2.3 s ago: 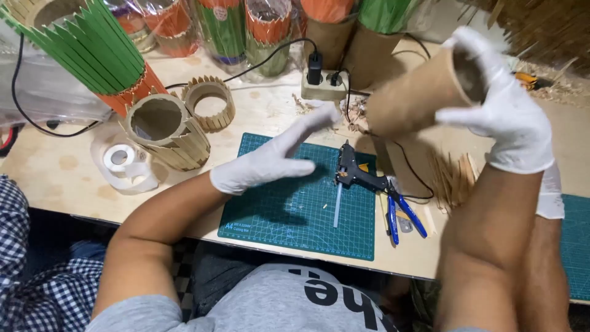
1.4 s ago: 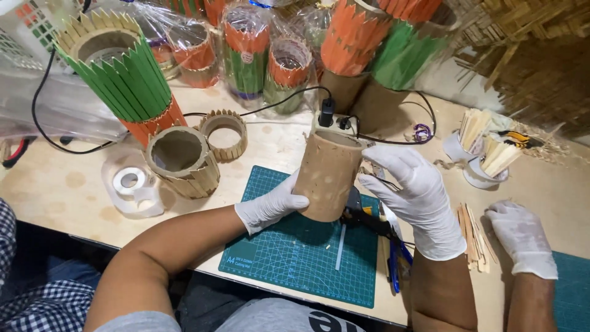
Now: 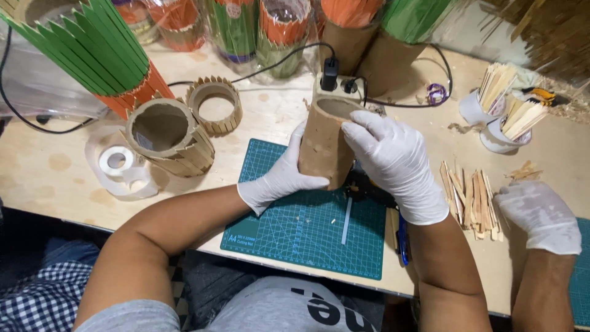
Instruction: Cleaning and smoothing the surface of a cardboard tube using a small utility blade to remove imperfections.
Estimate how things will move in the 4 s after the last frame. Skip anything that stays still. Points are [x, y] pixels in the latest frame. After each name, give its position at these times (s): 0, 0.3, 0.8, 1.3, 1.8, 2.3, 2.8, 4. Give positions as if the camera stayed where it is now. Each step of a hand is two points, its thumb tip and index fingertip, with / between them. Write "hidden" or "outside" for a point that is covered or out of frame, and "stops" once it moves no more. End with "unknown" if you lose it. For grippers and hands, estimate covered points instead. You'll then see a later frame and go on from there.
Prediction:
plain brown cardboard tube: [328, 143] [330, 143] [332, 139] [321, 132] [326, 131] [317, 130] [324, 137] [326, 137]
yellow utility knife: [394, 226] [394, 226] [394, 226] [394, 226] [399, 219] [461, 220] [367, 114] [419, 118]
blue-handled pliers: [403, 238] [403, 238] [403, 238] [410, 213] [428, 212] [419, 212] stops
left hand: [332, 187]/[313, 119] [335, 186]/[316, 119] [327, 177]/[315, 118] [314, 165]/[313, 119] [328, 164]/[312, 114] [321, 153]/[318, 112] [325, 172]/[319, 118] [315, 163]/[313, 122]
right hand: [349, 128]/[346, 123] [353, 123]/[356, 128] [443, 187]/[438, 167] [417, 237]/[410, 223] [393, 229]/[404, 215] [470, 240]/[473, 224] [340, 125]/[350, 103] [435, 144]/[424, 125]

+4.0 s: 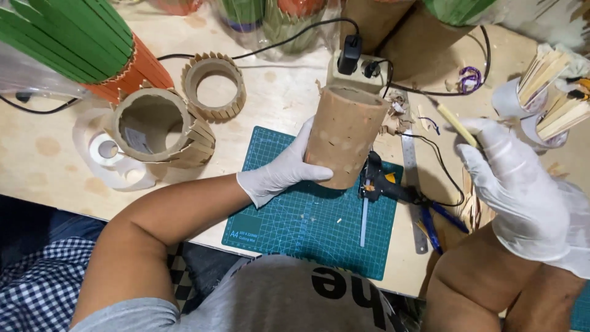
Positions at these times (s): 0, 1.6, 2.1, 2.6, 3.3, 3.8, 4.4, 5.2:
yellow utility knife: [458, 126] [391, 151] [396, 133] [398, 138] [390, 146] [389, 147] [400, 133] [413, 130]
left hand: [330, 172]/[329, 114] [308, 154]/[338, 117] [312, 155]/[343, 119] [312, 158]/[344, 122] [322, 161]/[331, 108] [321, 162]/[335, 110] [319, 164]/[336, 111] [322, 170]/[339, 115]
right hand: [470, 153]/[460, 129] [409, 162]/[403, 151] [406, 151]/[406, 135] [407, 154]/[405, 139] [403, 155]/[405, 137] [403, 156]/[404, 142] [407, 150]/[407, 135] [423, 151]/[418, 137]

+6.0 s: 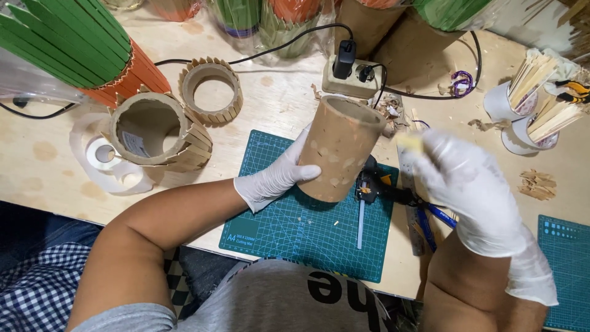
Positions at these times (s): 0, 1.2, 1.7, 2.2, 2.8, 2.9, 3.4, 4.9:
plain brown cardboard tube: [339, 148] [334, 140] [329, 135] [321, 151] [332, 138] [330, 143] [322, 136] [324, 146]
yellow utility knife: [407, 142] hidden hidden hidden [363, 184] [359, 189] [351, 186] [357, 172]
left hand: [315, 169]/[332, 118] [320, 155]/[326, 109] [305, 145]/[317, 113] [286, 143]/[325, 120] [298, 136]/[331, 138] [291, 137]/[335, 139] [296, 130]/[321, 127] [300, 136]/[323, 134]

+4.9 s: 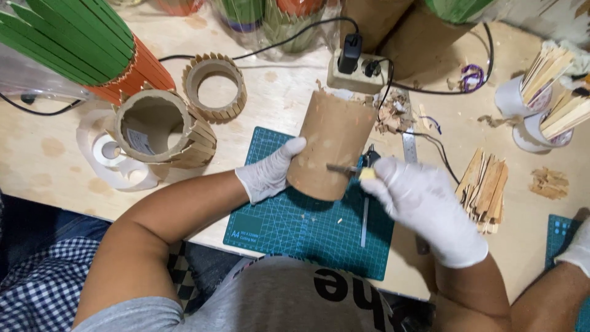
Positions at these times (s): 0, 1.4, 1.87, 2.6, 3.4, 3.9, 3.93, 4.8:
plain brown cardboard tube: [331, 146] [334, 150] [336, 151] [333, 146] [336, 151] [339, 158] [339, 158] [332, 145]
yellow utility knife: [364, 172] [370, 170] [372, 165] [356, 177] [361, 169] [369, 163] [374, 155] [359, 180]
left hand: [307, 135]/[330, 133] [315, 144]/[334, 130] [319, 144]/[328, 108] [323, 135]/[322, 106] [331, 141]/[331, 108] [335, 151]/[336, 114] [335, 152]/[336, 115] [322, 138]/[321, 103]
right hand: [353, 194]/[372, 182] [369, 182]/[380, 167] [367, 172]/[377, 164] [348, 186]/[370, 188] [363, 175]/[382, 182] [368, 163]/[390, 167] [369, 162]/[390, 166] [356, 186]/[372, 186]

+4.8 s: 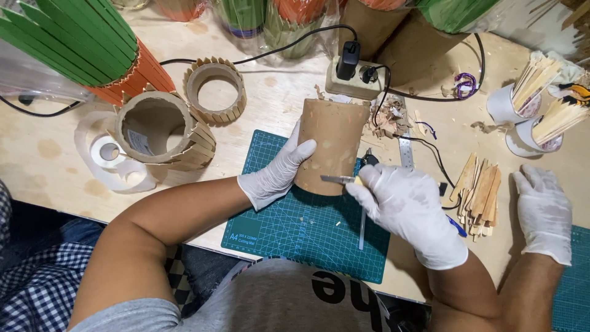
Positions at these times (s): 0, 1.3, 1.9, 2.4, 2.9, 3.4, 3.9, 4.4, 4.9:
yellow utility knife: [356, 181] [352, 187] [374, 155] [379, 149] [361, 182] [357, 188] [357, 187] [360, 186] [352, 188]
left hand: [320, 139]/[318, 106] [309, 133]/[328, 124] [321, 144]/[330, 119] [312, 140]/[320, 113] [318, 140]/[326, 112] [326, 146]/[328, 111] [329, 150]/[329, 114] [330, 152]/[331, 115] [327, 145]/[322, 111]
right hand: [353, 187]/[368, 187] [347, 193]/[358, 187] [370, 165]/[383, 163] [377, 161]/[380, 161] [361, 186]/[368, 184] [359, 192]/[364, 190] [357, 192]/[365, 188] [362, 190]/[364, 185] [348, 191]/[361, 191]

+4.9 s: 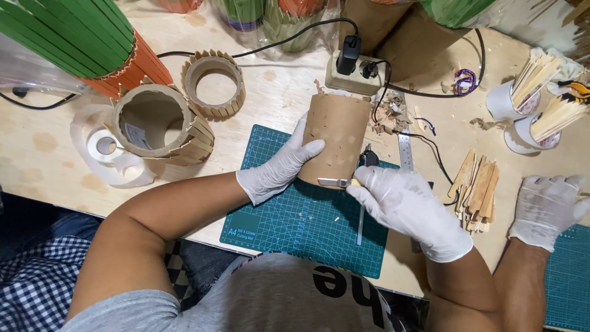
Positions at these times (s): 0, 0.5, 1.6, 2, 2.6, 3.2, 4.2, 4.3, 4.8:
yellow utility knife: [353, 184] [352, 186] [353, 179] [364, 164] [375, 148] [353, 180] [352, 189] [360, 170] [359, 172]
right hand: [348, 187]/[362, 187] [350, 190]/[363, 189] [347, 189]/[361, 185] [354, 178]/[365, 177] [367, 161]/[377, 157] [349, 187]/[364, 187] [348, 192]/[363, 193] [354, 183]/[369, 184] [352, 184]/[361, 175]

